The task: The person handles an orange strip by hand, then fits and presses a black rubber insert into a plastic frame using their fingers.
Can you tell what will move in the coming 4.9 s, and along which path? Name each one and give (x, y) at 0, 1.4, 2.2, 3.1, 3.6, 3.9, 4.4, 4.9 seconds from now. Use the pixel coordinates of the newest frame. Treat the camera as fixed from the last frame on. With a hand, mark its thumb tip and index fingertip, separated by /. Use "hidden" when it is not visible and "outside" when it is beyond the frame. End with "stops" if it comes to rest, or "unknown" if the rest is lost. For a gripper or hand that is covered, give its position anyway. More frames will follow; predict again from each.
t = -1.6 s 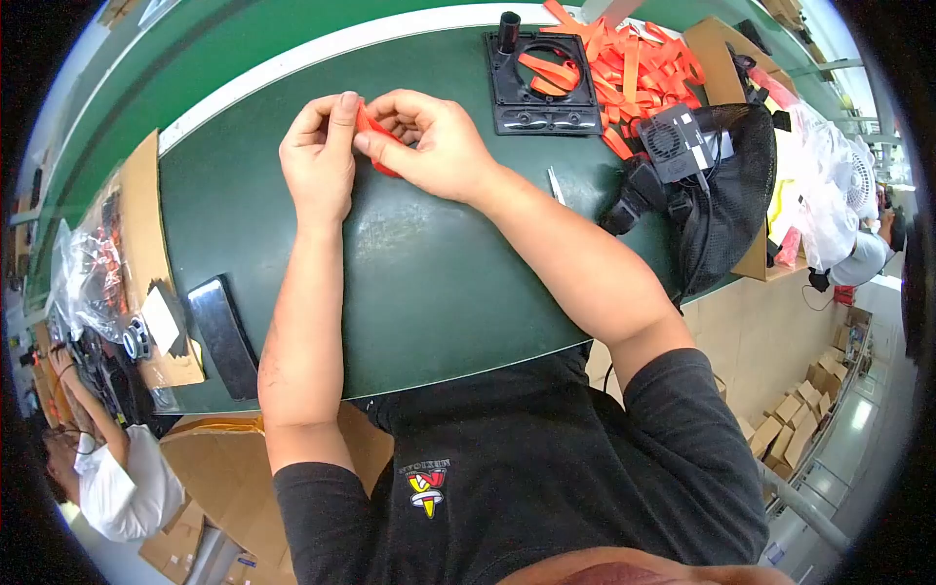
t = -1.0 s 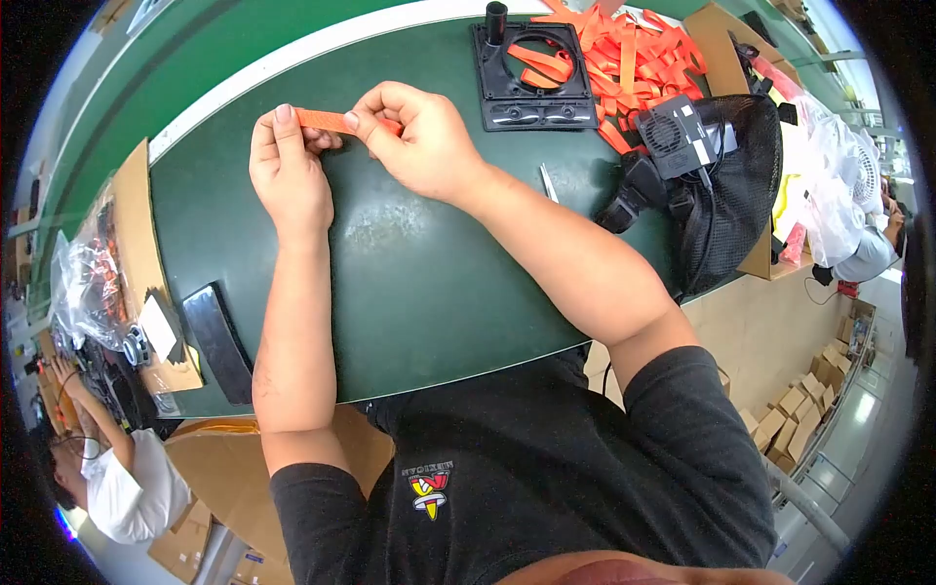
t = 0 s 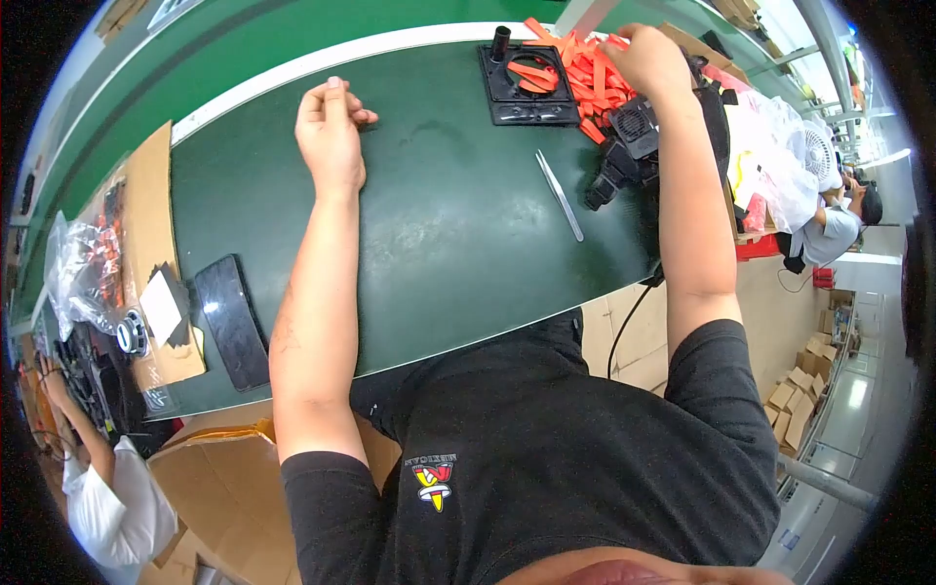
black plastic frame with round opening: (528, 83) (406, 129) (410, 126) (404, 124) (414, 119) (407, 124) (413, 118) (411, 125)
left hand: (334, 82)/(347, 87) (360, 95)/(377, 111) (350, 92)/(367, 102) (333, 88)/(359, 106) (346, 91)/(367, 91) (344, 88)/(356, 105) (342, 87)/(363, 91) (343, 78)/(369, 102)
right hand: (601, 41)/(617, 33) (443, 101)/(429, 74) (444, 95)/(426, 81) (427, 117)/(418, 79) (446, 89)/(427, 74) (422, 129)/(419, 78) (447, 90)/(431, 73) (436, 105)/(421, 84)

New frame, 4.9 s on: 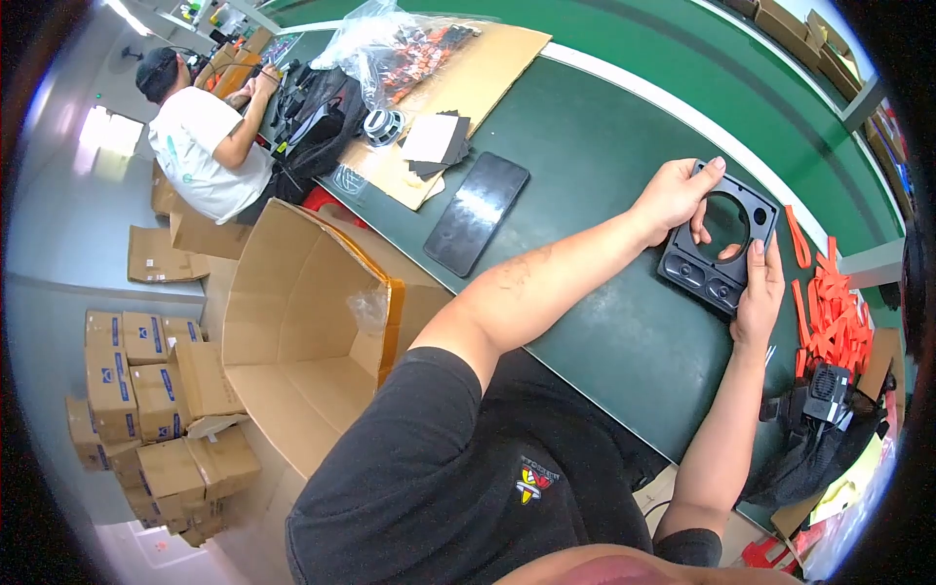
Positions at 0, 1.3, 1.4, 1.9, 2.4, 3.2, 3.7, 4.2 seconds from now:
black plastic frame with round opening: (718, 235) (730, 247) (726, 248) (724, 247) (724, 249) (725, 249) (745, 240) (738, 235)
left hand: (718, 161)/(716, 194) (705, 155)/(725, 219) (702, 150)/(725, 209) (702, 153)/(729, 189) (705, 154)/(730, 194) (703, 156)/(728, 199) (737, 235)/(739, 231) (715, 241)/(723, 235)
right hand: (752, 245)/(752, 218) (788, 243)/(761, 222) (788, 244)/(762, 225) (780, 243)/(759, 227) (780, 245)/(760, 229) (783, 249)/(768, 215) (787, 251)/(785, 222) (786, 249)/(774, 229)

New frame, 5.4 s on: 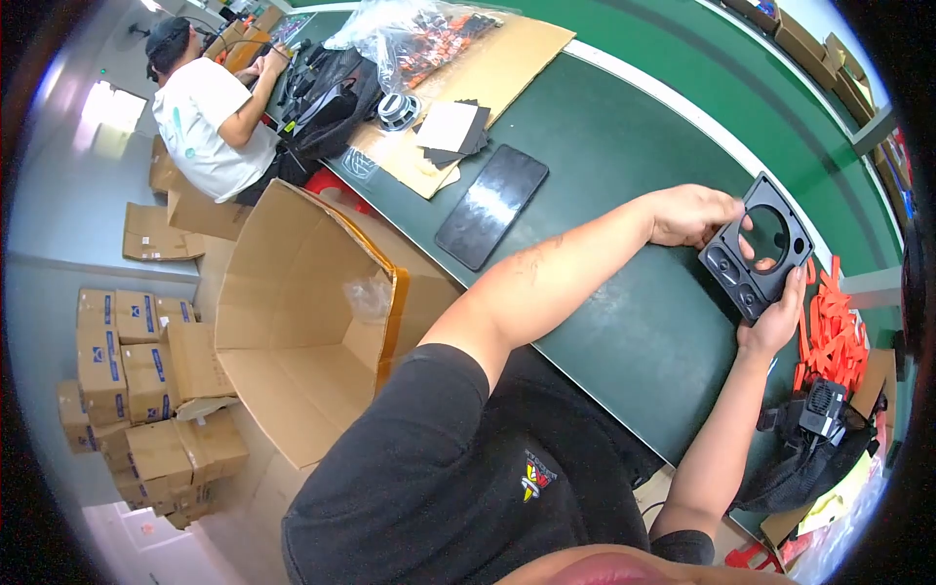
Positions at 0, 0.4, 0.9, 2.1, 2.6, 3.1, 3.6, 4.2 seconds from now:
right hand: (795, 269)/(786, 247) (781, 262)/(788, 237) (779, 257)/(784, 234) (791, 287)/(809, 247) (791, 286)/(807, 245) (793, 289)/(809, 248) (787, 282)/(790, 239) (786, 277)/(790, 241)

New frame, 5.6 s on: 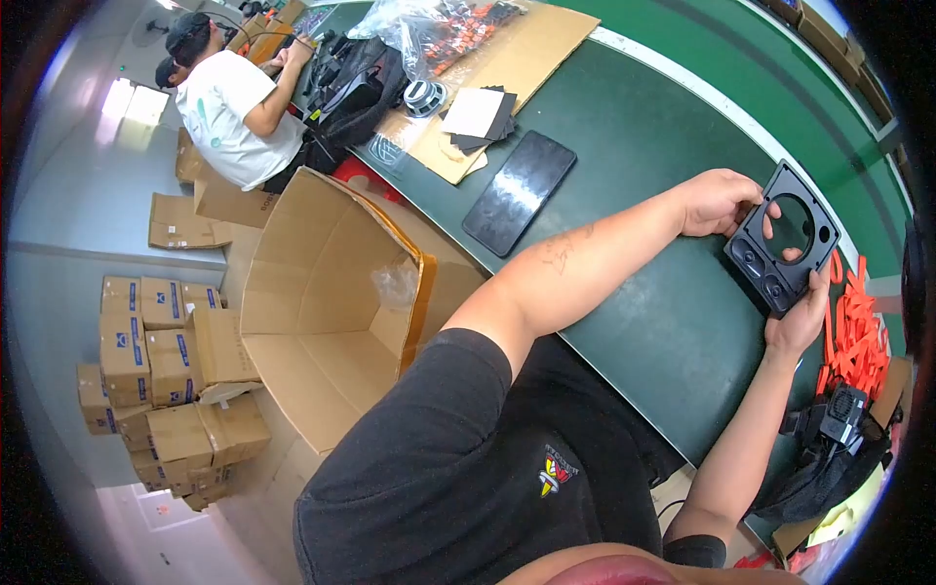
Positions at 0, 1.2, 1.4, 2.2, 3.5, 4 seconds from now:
black plastic frame with round opening: (782, 237) (782, 238) (783, 237) (783, 239) (792, 248) (810, 260)

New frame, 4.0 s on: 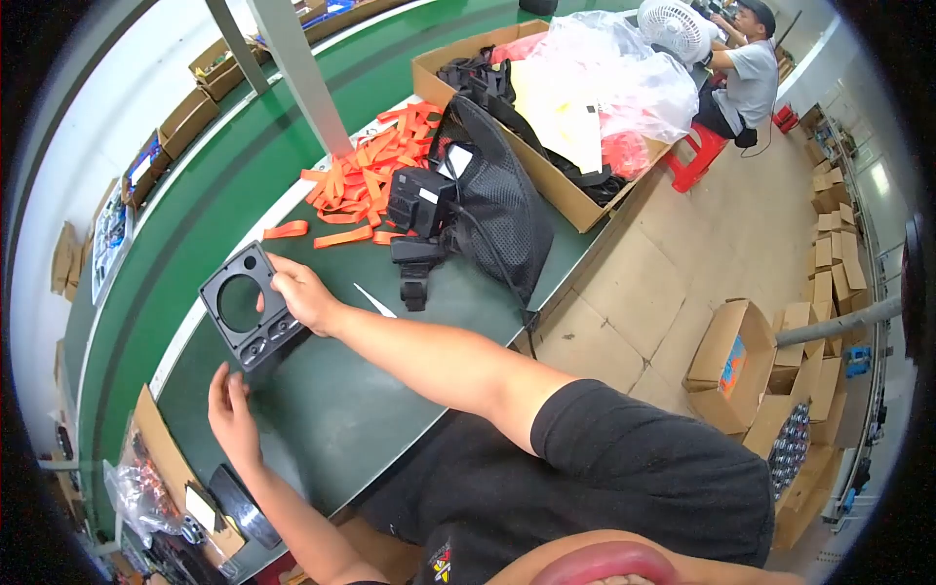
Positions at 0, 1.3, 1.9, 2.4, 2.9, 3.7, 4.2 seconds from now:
black plastic frame with round opening: (252, 306) (452, 333) (428, 348) (432, 348) (420, 350) (429, 342) (429, 342)
left hand: (236, 380)/(235, 367) (377, 453)/(366, 449) (405, 465)/(401, 466) (377, 448)/(368, 439) (404, 406)/(394, 395) (389, 431)/(380, 420) (366, 435)/(359, 423)
right hand: (274, 283)/(250, 257) (473, 304)/(434, 272) (455, 317)/(423, 293) (462, 319)/(430, 292) (457, 319)/(426, 289) (439, 321)/(418, 294) (440, 322)/(414, 294)

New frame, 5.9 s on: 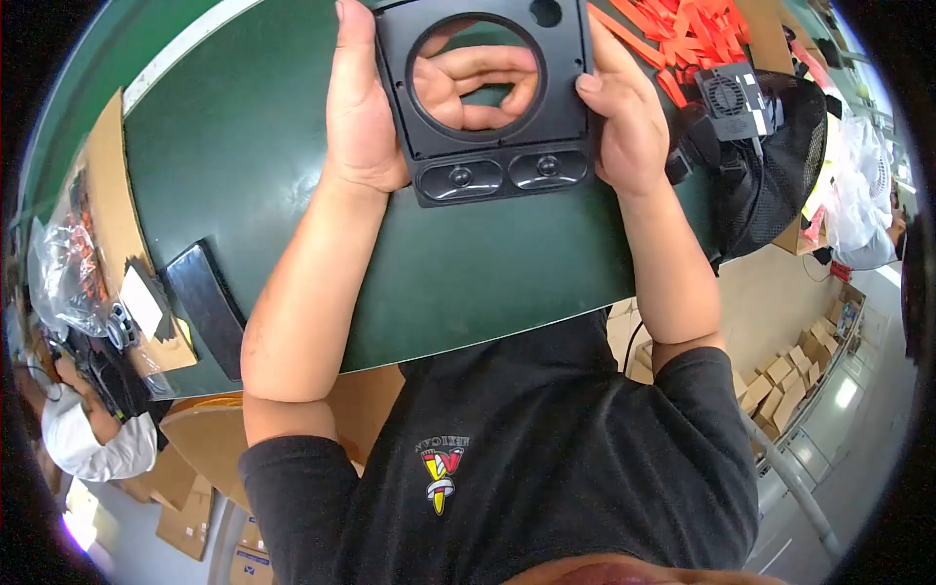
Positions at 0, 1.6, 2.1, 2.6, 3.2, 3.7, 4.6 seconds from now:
left hand: (325, 9)/(494, 5) (335, 10)/(506, 19) (329, 8)/(503, 17) (326, 27)/(488, 19) (348, 23)/(504, 57) (350, 17)/(505, 41) (330, 12)/(483, 11)
right hand: (584, 70)/(543, 1) (581, 88)/(531, 19) (580, 86)/(538, 14) (559, 45)/(570, 17) (536, 44)/(554, 15) (607, 64)/(614, 44) (623, 328)/(610, 341)

